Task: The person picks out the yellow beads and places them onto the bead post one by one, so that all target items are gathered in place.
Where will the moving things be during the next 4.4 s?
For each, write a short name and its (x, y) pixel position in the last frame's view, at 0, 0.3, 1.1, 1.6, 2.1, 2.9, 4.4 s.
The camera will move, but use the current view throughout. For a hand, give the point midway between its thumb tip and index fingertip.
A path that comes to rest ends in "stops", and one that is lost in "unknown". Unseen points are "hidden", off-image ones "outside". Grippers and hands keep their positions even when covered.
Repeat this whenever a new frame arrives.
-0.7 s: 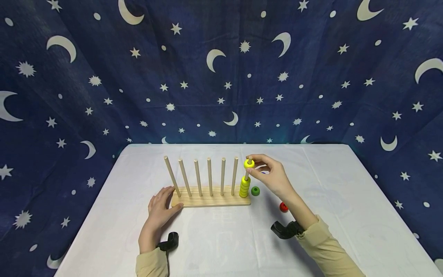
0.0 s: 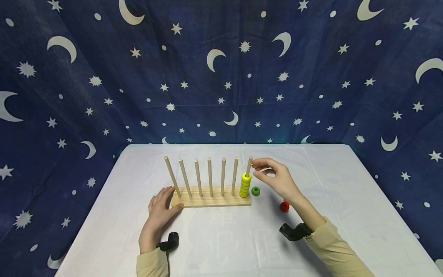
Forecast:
right hand: (255, 168) (261, 173) (277, 177) (284, 174) (285, 175) (283, 177) (287, 177)

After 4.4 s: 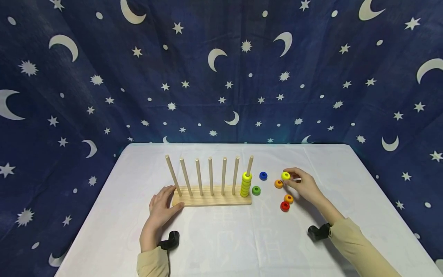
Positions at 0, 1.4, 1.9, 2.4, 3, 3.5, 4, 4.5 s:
yellow wooden bead: (285, 176) (272, 168) (267, 163) (260, 157) (254, 155) (252, 157) stops
right hand: (288, 177) (273, 169) (268, 164) (260, 158) (254, 156) (253, 157) (252, 158) (251, 160)

